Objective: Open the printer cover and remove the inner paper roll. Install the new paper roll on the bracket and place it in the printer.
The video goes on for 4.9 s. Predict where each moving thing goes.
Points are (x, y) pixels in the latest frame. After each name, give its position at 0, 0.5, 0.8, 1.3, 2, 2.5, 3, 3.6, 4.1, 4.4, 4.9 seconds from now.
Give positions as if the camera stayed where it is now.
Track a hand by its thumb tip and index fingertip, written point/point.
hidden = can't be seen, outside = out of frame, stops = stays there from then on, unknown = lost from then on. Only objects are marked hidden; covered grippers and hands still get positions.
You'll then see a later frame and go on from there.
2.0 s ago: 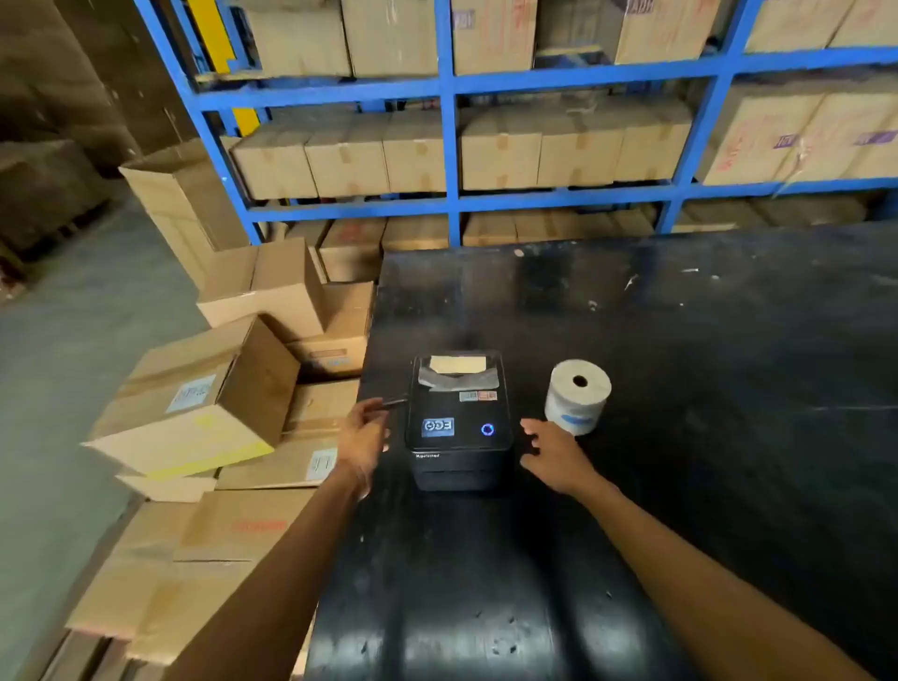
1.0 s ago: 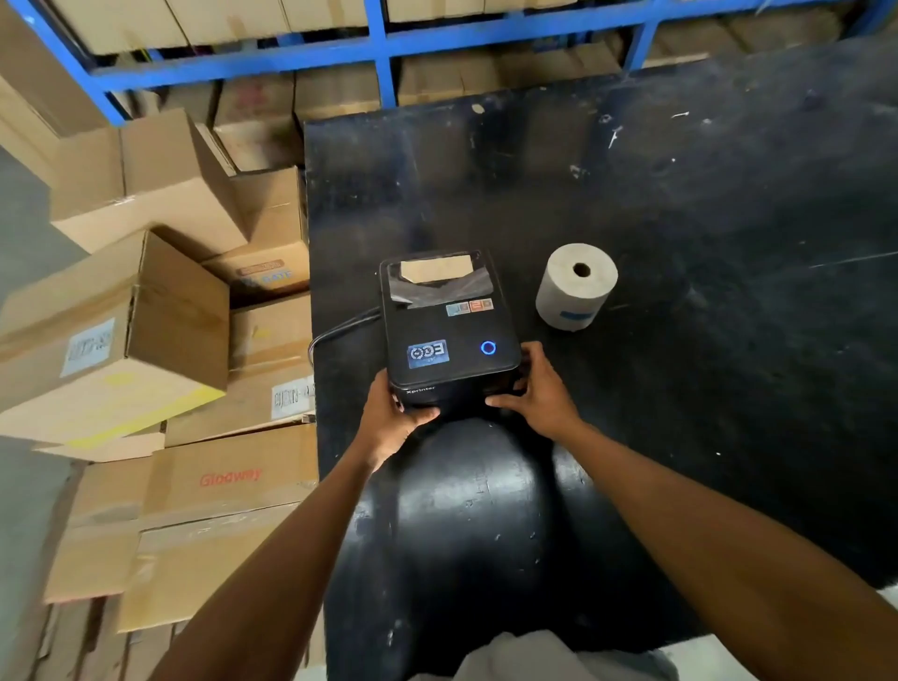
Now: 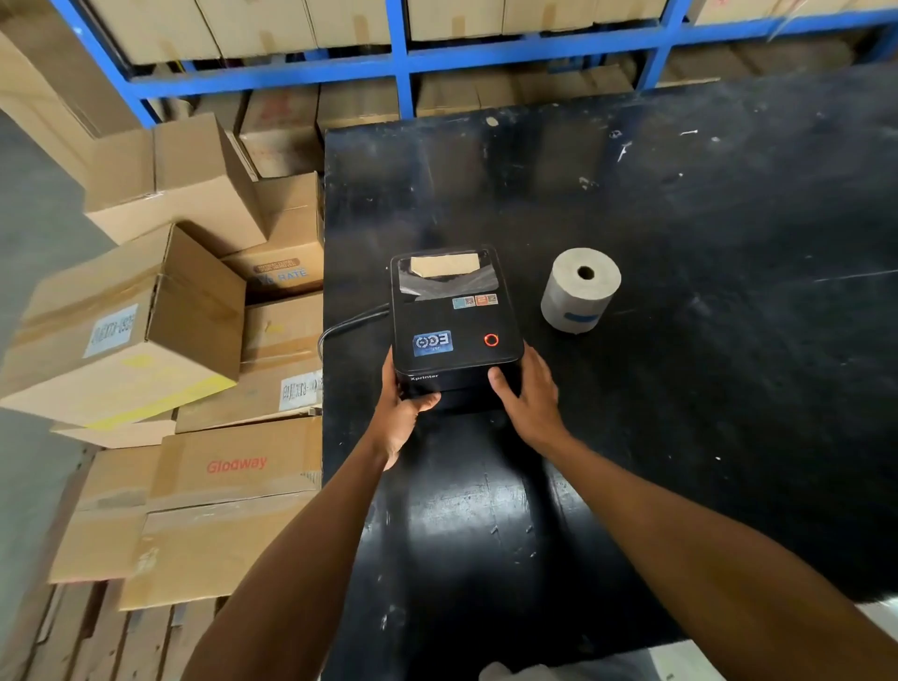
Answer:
black label printer with hinged cover: (453, 316) (449, 277) (443, 246) (440, 233) stops
empty brown cardboard core: hidden (449, 303) (449, 303) (449, 303) (447, 298) (514, 304) (627, 385) (632, 401) (629, 396) (592, 414) (606, 420)
black roll holder spindle: hidden hidden hidden (484, 297) (483, 293) (552, 301) (669, 384) (674, 399) (676, 388) (664, 401) (664, 403)
black spindle end plate: hidden hidden hidden (411, 304) (411, 298) (473, 306) (576, 371) hidden hidden hidden hidden
left hand: (437, 404)/(409, 351) (436, 403)/(406, 345) (436, 401)/(395, 340) (431, 375)/(404, 312) (423, 305)/(409, 297) (481, 301)/(470, 302) (592, 382)/(572, 397) (583, 398)/(562, 408) (642, 407)/(628, 394) (610, 397)/(581, 397) (617, 370)/(577, 371)
right hand: (492, 368)/(517, 336) (482, 262)/(503, 274) (536, 218)/(503, 225) (500, 255)/(498, 229) (489, 294)/(487, 285) (559, 293)/(547, 290) (676, 376)/(662, 376) (681, 387)/(666, 387) (696, 372)/(682, 376) (701, 384)/(685, 392) (698, 374)/(687, 387)

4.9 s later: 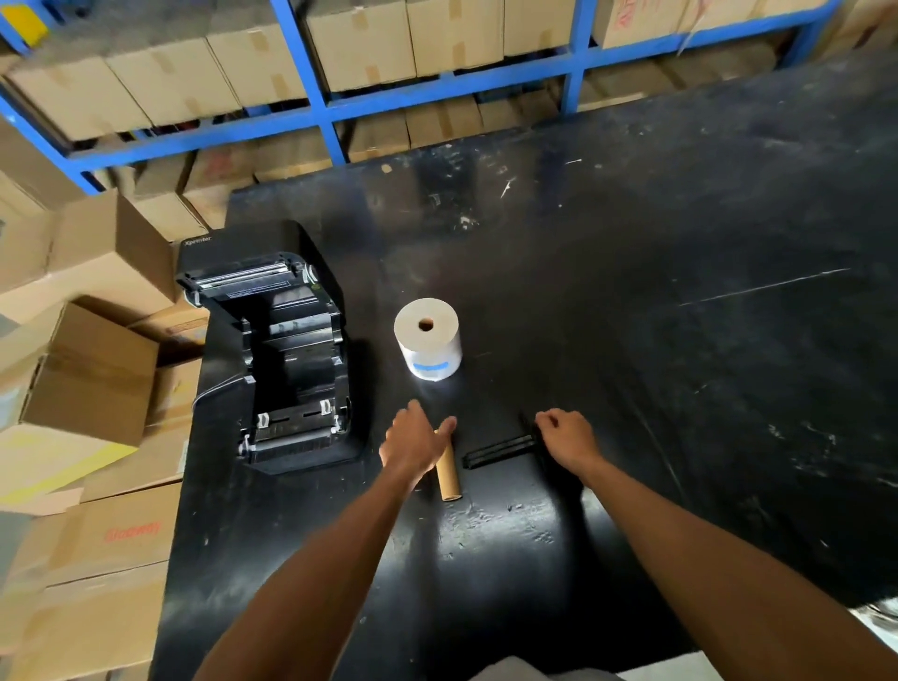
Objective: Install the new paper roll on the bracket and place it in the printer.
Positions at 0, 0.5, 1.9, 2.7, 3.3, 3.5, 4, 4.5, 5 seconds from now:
white paper roll: (428, 338) (428, 338) (433, 349) (438, 369) (424, 391) (419, 399) (411, 412) (410, 401) (420, 400)
black roll holder spindle: (505, 448) (505, 449) (505, 449) (505, 449) (505, 449) (505, 449) (508, 444) (493, 390) (482, 393)
blue tape strip: (431, 366) hidden (450, 346) (548, 411) (556, 424) hidden hidden hidden hidden
left hand: (452, 420)/(421, 422) (445, 364)/(428, 331) (438, 334)/(434, 344) (435, 348)/(425, 361) (416, 374)/(415, 384) (410, 381)/(409, 392) (387, 390)/(398, 402) (378, 384)/(395, 387) (399, 377)/(400, 399)
right hand: (543, 415)/(539, 427) (472, 372)/(467, 353) (456, 327)/(459, 327) (552, 407)/(549, 383) (556, 429)/(558, 413) (548, 421)/(549, 425) (547, 425)/(540, 426) (536, 393)/(523, 390) (513, 385)/(506, 379)

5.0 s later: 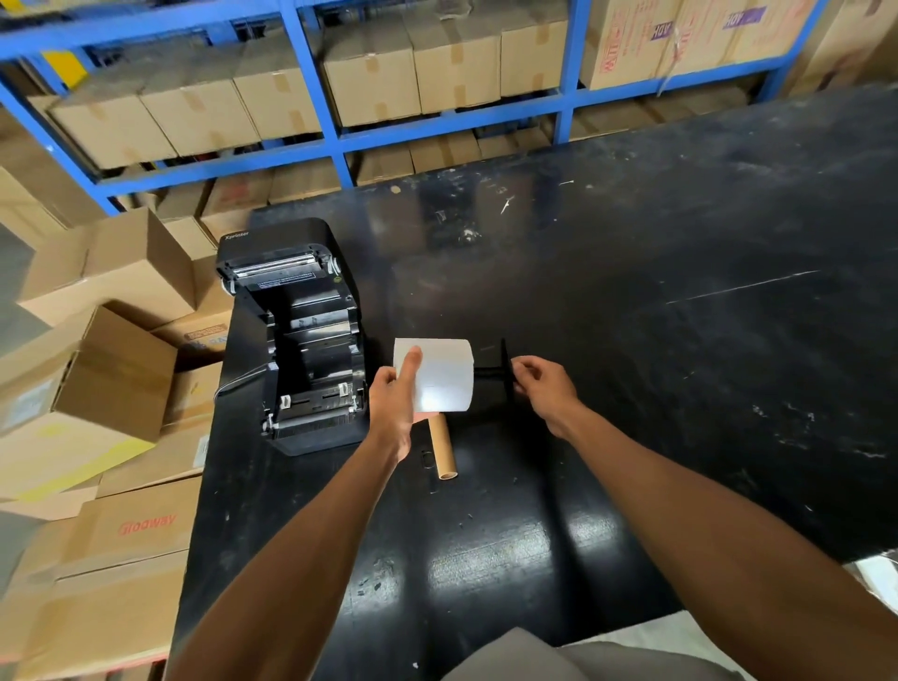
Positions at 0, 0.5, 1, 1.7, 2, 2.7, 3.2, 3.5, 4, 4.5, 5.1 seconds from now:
white paper roll: (434, 375) (447, 359) (446, 355) (469, 340) (472, 346) (474, 368) (476, 372) (472, 371) (434, 354) (364, 354) (319, 353)
black roll holder spindle: (490, 372) (448, 360) (446, 355) (440, 329) (447, 338) (446, 365) (447, 368) (441, 365) (400, 347) (327, 343) (285, 343)
black spindle end plate: (426, 461) (426, 461) (426, 461) (426, 461) (426, 461) (424, 456) (421, 434) (416, 412) (390, 352) (327, 345) (295, 342)
left hand: (416, 351)/(415, 376) (432, 336)/(403, 352) (430, 332)/(403, 348) (403, 348)/(414, 350) (418, 456)/(426, 435) (430, 464)/(417, 445) (402, 458)/(406, 446) (407, 411)/(403, 397) (380, 367)/(380, 345) (306, 357)/(310, 339) (266, 355)/(266, 328)
right hand: (517, 365)/(511, 361) (484, 356)/(480, 352) (495, 319)/(475, 357) (503, 319)/(482, 335) (506, 326)/(481, 340) (505, 343)/(483, 356) (504, 347)/(489, 364) (500, 347)/(487, 365) (456, 331)/(450, 350) (385, 329)/(380, 349) (349, 334)/(339, 349)

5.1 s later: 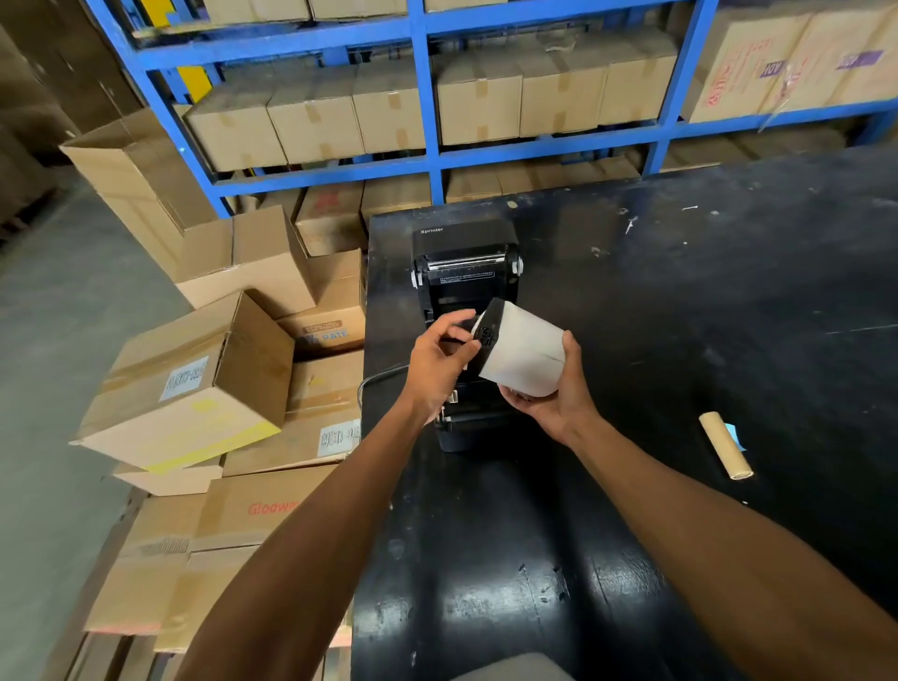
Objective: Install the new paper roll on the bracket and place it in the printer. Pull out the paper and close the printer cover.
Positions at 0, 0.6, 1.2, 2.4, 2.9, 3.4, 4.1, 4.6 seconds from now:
white paper roll: (522, 348) (497, 342) (479, 341) (475, 336) (476, 344) stops
black roll holder spindle: (485, 336) (456, 336) hidden hidden hidden hidden hidden hidden
black spindle end plate: (485, 337) (457, 335) hidden hidden hidden hidden hidden hidden
left hand: (475, 345)/(478, 319) (452, 339)/(454, 326) (462, 321)/(462, 340) (460, 341)/(443, 325) (459, 351)/(443, 330) (457, 356)/(440, 340) (453, 363)/(433, 350) (458, 378)/(441, 362)
right hand: (556, 332)/(526, 347) (524, 320)/(518, 343) (498, 316)/(513, 331) (495, 332)/(506, 329) (497, 343)/(506, 340) (496, 344)/(507, 341) (504, 360)/(508, 362) (507, 363)/(512, 368)

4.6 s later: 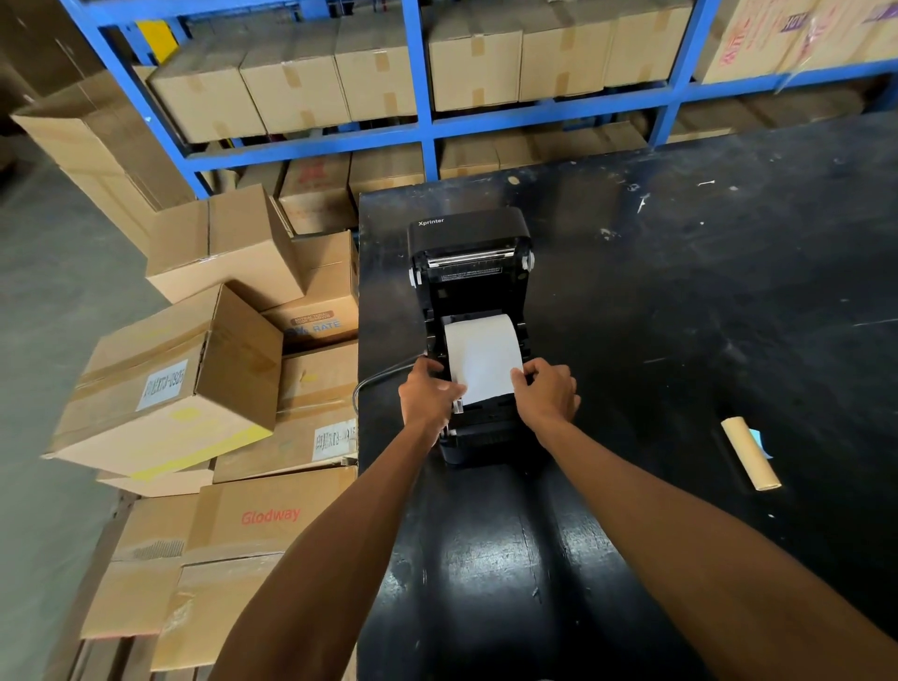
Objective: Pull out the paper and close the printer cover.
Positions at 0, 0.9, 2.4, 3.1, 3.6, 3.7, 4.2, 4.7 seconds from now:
white paper roll: (483, 351) (477, 349) (478, 354) (482, 368) (487, 390) (488, 394) (492, 406) (487, 397)
left hand: (463, 387)/(444, 369) (453, 389)/(441, 375) (486, 417)/(482, 398) (478, 409)/(481, 410) (469, 438)/(476, 435) (469, 446)/(477, 442) (463, 470)/(478, 465) (484, 481)/(485, 474)
right hand: (517, 369)/(521, 374) (509, 375)/(512, 381) (524, 388)/(523, 390) (514, 420)/(510, 411) (524, 428)/(522, 432) (526, 435)/(524, 439) (531, 458)/(529, 463) (523, 472)/(526, 468)

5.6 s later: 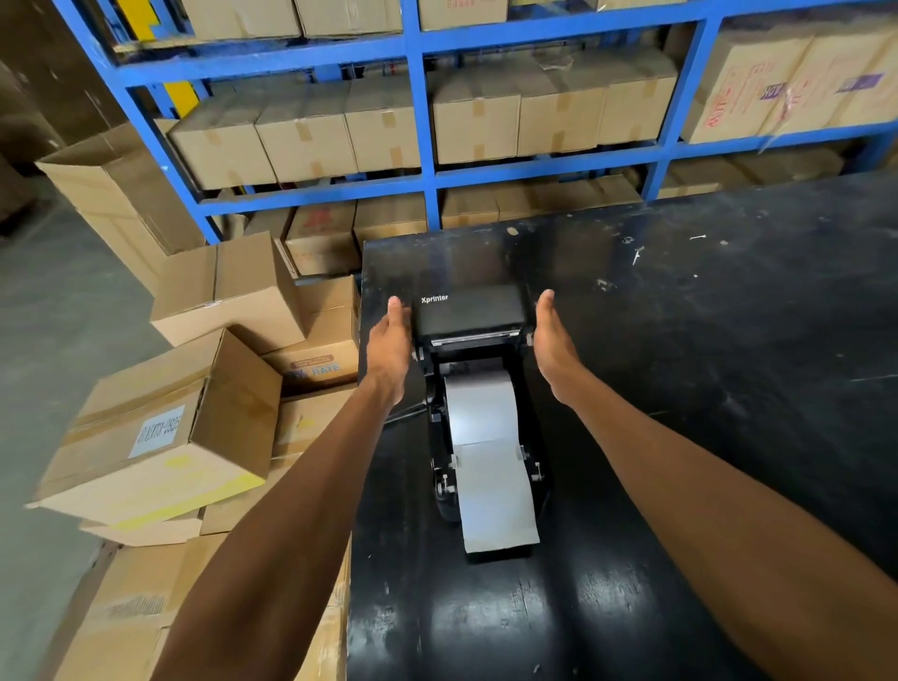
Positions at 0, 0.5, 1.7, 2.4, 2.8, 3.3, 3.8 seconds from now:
black label printer with hinged cover: (473, 330) (484, 404) (481, 422) stops
left hand: (395, 303)/(423, 315) (430, 385)/(457, 401) (443, 436)/(425, 412) (444, 438)/(424, 415) (442, 437)/(424, 414) (443, 438)/(424, 416) (443, 446)/(425, 422)
right hand: (546, 292)/(538, 306) (539, 386)/(540, 379) (546, 424)/(545, 415) stops

